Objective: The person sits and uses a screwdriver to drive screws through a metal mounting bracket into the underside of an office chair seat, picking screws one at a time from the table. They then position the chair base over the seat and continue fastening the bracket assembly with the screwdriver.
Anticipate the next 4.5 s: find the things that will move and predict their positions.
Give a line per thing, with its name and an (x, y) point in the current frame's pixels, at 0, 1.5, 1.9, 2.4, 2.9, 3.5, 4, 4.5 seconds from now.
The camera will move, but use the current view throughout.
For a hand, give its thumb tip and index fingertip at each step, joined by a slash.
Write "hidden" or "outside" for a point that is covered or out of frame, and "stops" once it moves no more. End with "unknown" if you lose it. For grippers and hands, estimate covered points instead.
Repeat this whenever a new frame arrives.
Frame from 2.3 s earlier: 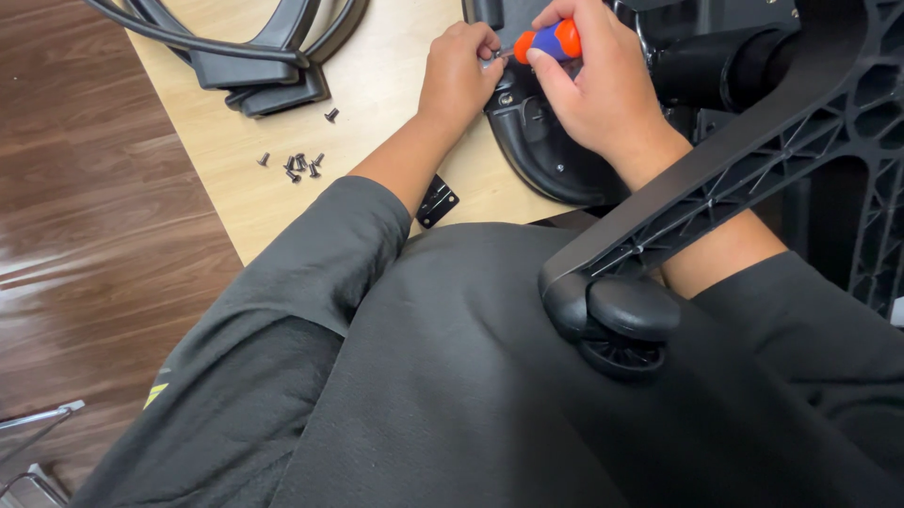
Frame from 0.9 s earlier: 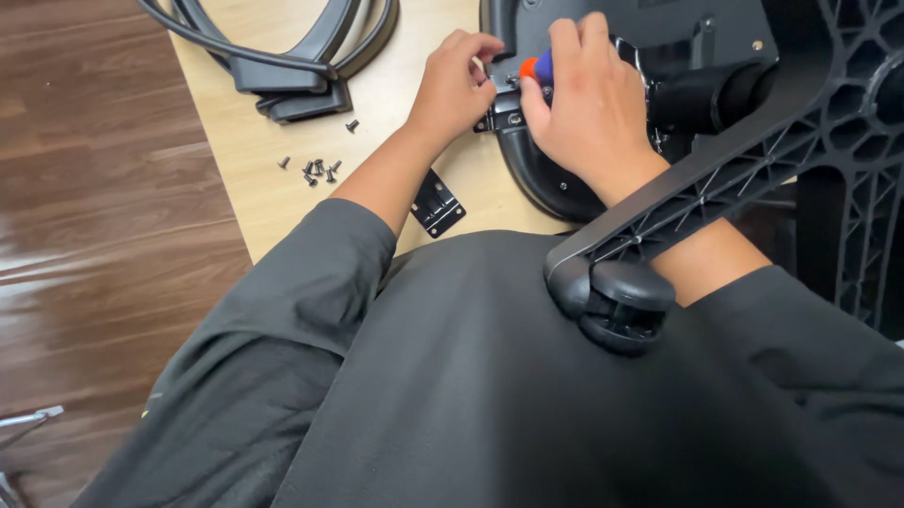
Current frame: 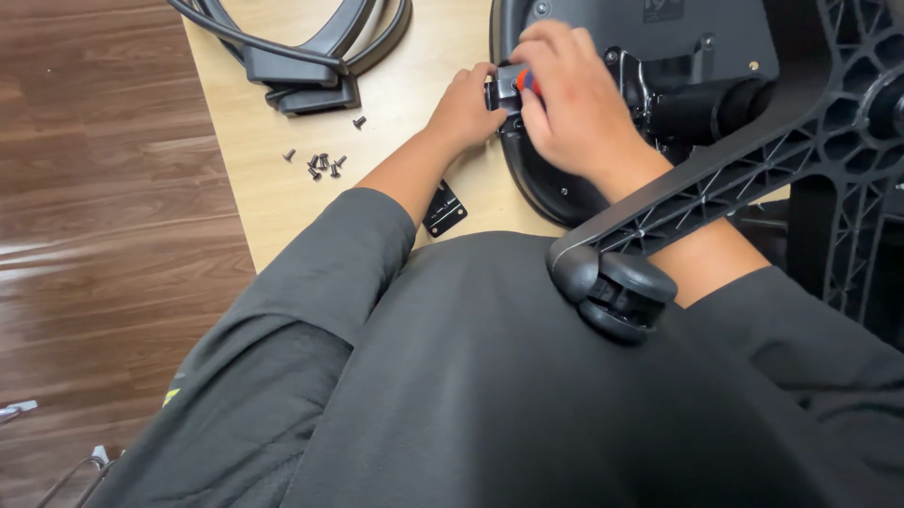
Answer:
orange and blue screwdriver: (527, 82) (560, 64) (557, 70) (557, 67) (543, 60) stops
black metal mounting bracket: (506, 89) (502, 123) (502, 123) (502, 123) (502, 123) (502, 123) (502, 123) (511, 108)
left hand: (503, 113)/(493, 68) (544, 87)/(553, 61) (543, 89)/(552, 62) (546, 93)/(554, 63) (540, 88)/(553, 57) (540, 94)/(551, 69) (538, 96)/(541, 68) (484, 96)/(473, 72)
right hand: (521, 89)/(519, 60) (537, 68)/(570, 54) (530, 74)/(575, 65) (531, 68)/(563, 50) (539, 78)/(540, 47) (525, 74)/(551, 48) (519, 75)/(539, 44) (544, 72)/(536, 42)

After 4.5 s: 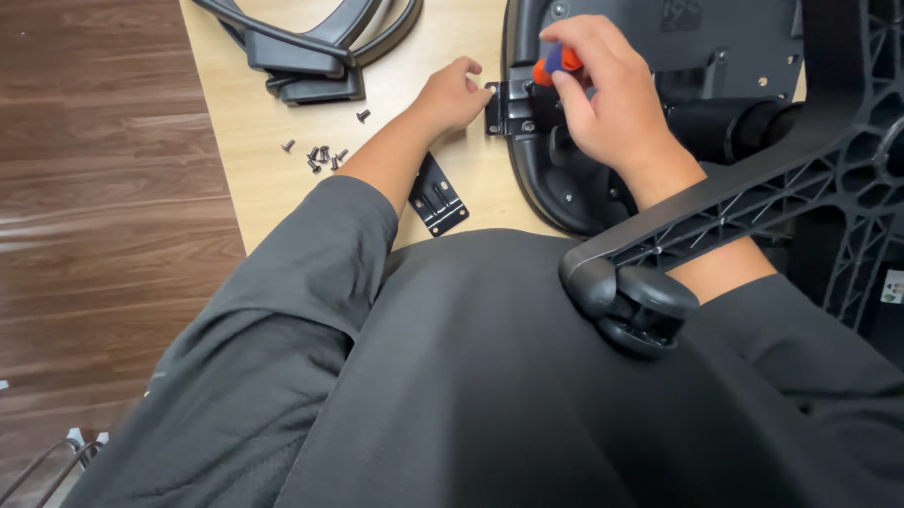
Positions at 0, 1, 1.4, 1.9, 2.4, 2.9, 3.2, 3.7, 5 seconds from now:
orange and blue screwdriver: (554, 62) (557, 63) (538, 75) (543, 68) (537, 67) (543, 55) (544, 54) (549, 71) (636, 108)
black metal mounting bracket: (516, 107) (513, 107) (510, 106) (508, 106) (511, 100) (511, 102) (509, 99) (533, 92) (533, 92)
left hand: (488, 94)/(478, 68) (491, 102)/(493, 85) (492, 105)/(494, 84) (487, 105)/(492, 80) (486, 103)/(489, 71) (488, 103)/(488, 71) (487, 104)/(487, 68) (399, 105)/(408, 90) (508, 105)/(502, 98)
right hand: (559, 73)/(553, 43) (533, 61)/(564, 46) (522, 81)/(543, 56) (528, 80)/(552, 47) (528, 83)/(544, 59) (522, 58)/(558, 46) (527, 65)/(558, 48) (534, 66)/(560, 56) (652, 89)/(675, 89)

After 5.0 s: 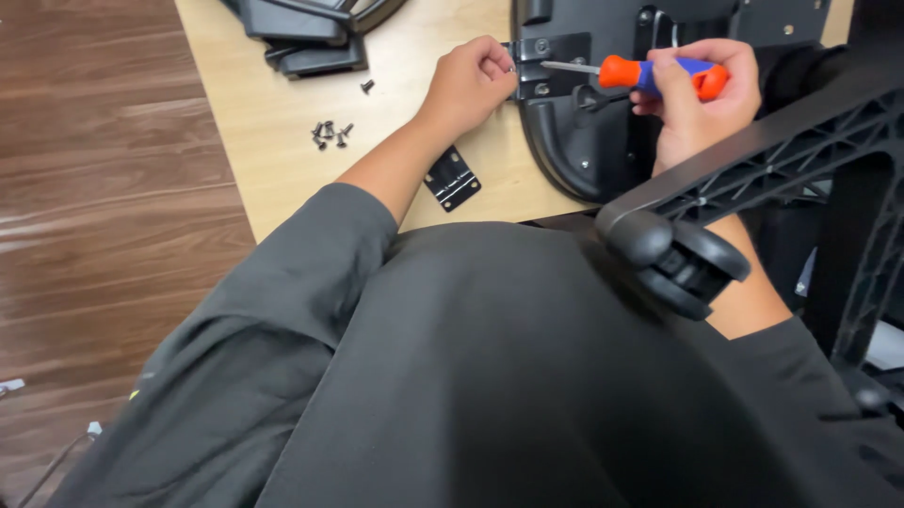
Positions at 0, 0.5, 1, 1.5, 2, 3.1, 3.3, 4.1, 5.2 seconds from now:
orange and blue screwdriver: (646, 75) (645, 70) (632, 68) (624, 69) (613, 64) (587, 74) (585, 75) (552, 75) (547, 76)
small dark screw: hidden (548, 64) (543, 70) (542, 76) (538, 82) (533, 88) (536, 85) hidden hidden
left hand: (512, 80)/(505, 73) (527, 85)/(535, 63) (529, 91)/(531, 73) (531, 94)/(536, 80) (529, 103)/(527, 84) (521, 103)/(530, 90) (528, 103)/(532, 88) (529, 101)/(532, 88) (527, 100)/(537, 81)
right hand: (663, 54)/(687, 52) (647, 51)/(670, 48) (631, 54)/(656, 46) (619, 67)/(640, 55) (609, 60)/(627, 50) (582, 75)/(596, 59) (570, 77)/(593, 62) (549, 69)/(561, 61) (536, 95)/(546, 55)

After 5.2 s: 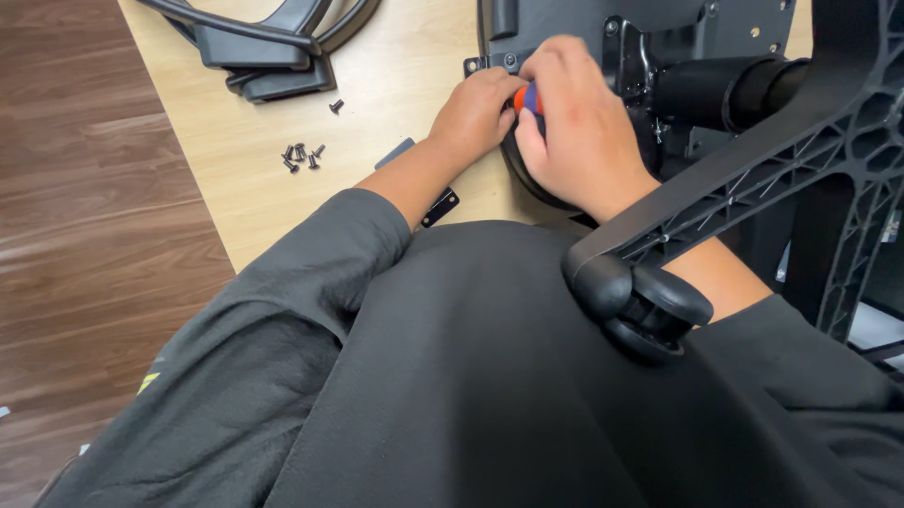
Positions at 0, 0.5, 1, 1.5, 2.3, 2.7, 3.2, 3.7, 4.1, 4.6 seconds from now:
orange and blue screwdriver: (530, 97) (546, 83) (551, 81) (545, 90) (543, 85) (541, 73) (508, 84) (523, 73) (530, 74) (544, 58)
left hand: (514, 111)/(523, 92) (516, 111)/(527, 82) (516, 109)/(521, 91) (514, 111)/(527, 86) (514, 111)/(523, 90) (507, 108)/(518, 90) (506, 95)/(512, 71) (498, 102)/(504, 89) (499, 98)/(509, 78) (493, 107)/(515, 75)
right hand: (520, 115)/(528, 77) (530, 88)/(546, 58) (544, 83)/(560, 54) (527, 95)/(558, 78) (522, 89)/(551, 71) (521, 71)/(554, 54) (507, 92)/(510, 48) (502, 69)/(540, 63) (523, 49)/(551, 45) (530, 63)/(558, 44)

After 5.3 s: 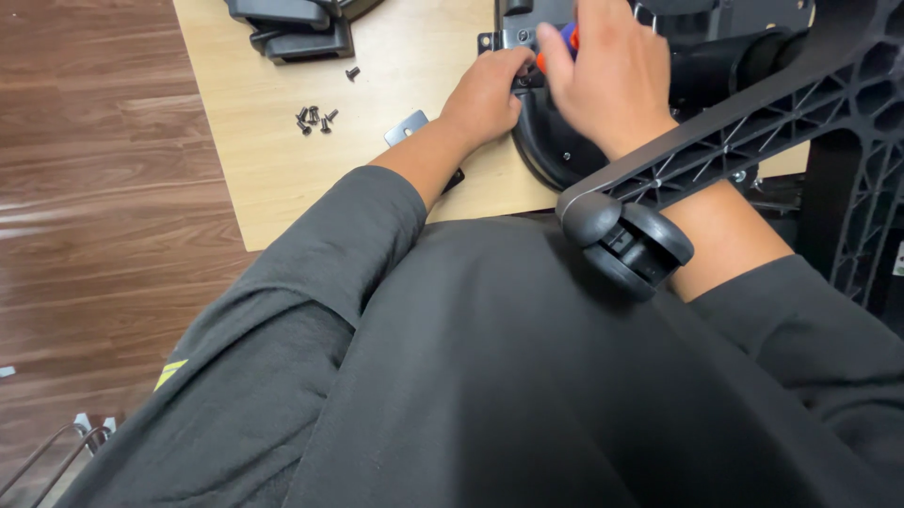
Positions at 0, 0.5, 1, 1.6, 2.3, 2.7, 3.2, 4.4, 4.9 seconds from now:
orange and blue screwdriver: (565, 41) (549, 47) (549, 53) (556, 51) (554, 47) (540, 56) (550, 54) (557, 60) (564, 56)
right hand: (545, 34)/(577, 15) (539, 56)/(556, 21) (538, 47)/(562, 32) (538, 54)/(569, 21) (545, 52)/(564, 22) (539, 71)/(541, 31) (538, 59)/(557, 24) (545, 75)/(558, 42) (545, 66)/(571, 33)

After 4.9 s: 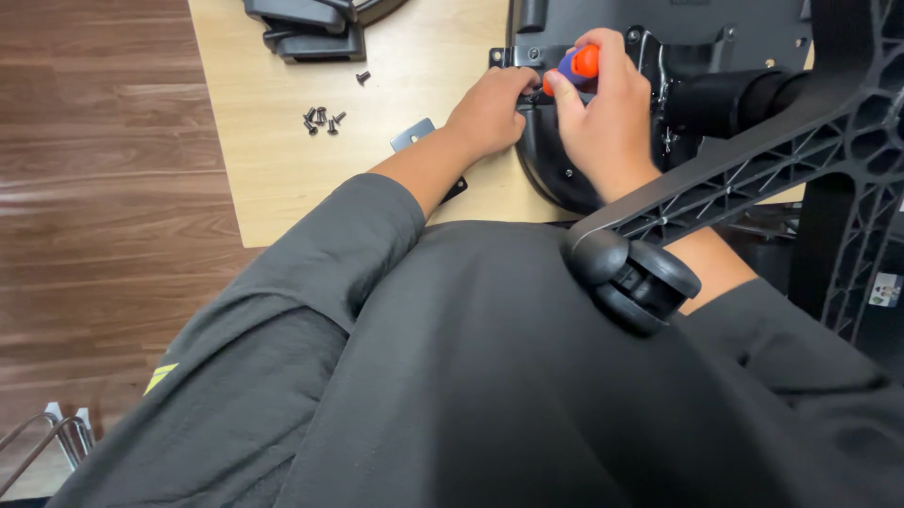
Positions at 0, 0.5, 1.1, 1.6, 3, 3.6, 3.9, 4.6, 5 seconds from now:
orange and blue screwdriver: (572, 68) (557, 69) (561, 67) (481, 93) (450, 141) (457, 140) (456, 140) (461, 143) (475, 155)
small dark screw: hidden hidden hidden hidden hidden (348, 84) (325, 94) hidden hidden
left hand: (512, 112)/(533, 88) (514, 112)/(532, 83) (508, 111)/(525, 82) (300, 133)/(298, 116) (348, 124)/(342, 112) (344, 76)/(343, 80) (302, 66)/(335, 70) (344, 94)/(365, 70) (277, 70)/(289, 57)
right hand: (554, 77)/(581, 46) (534, 82)/(563, 46) (539, 83)/(562, 46) (474, 92)/(485, 62) (449, 134)/(460, 114) (458, 132)/(468, 112) (458, 131)/(467, 111) (468, 126)/(477, 109) (479, 141)/(487, 126)

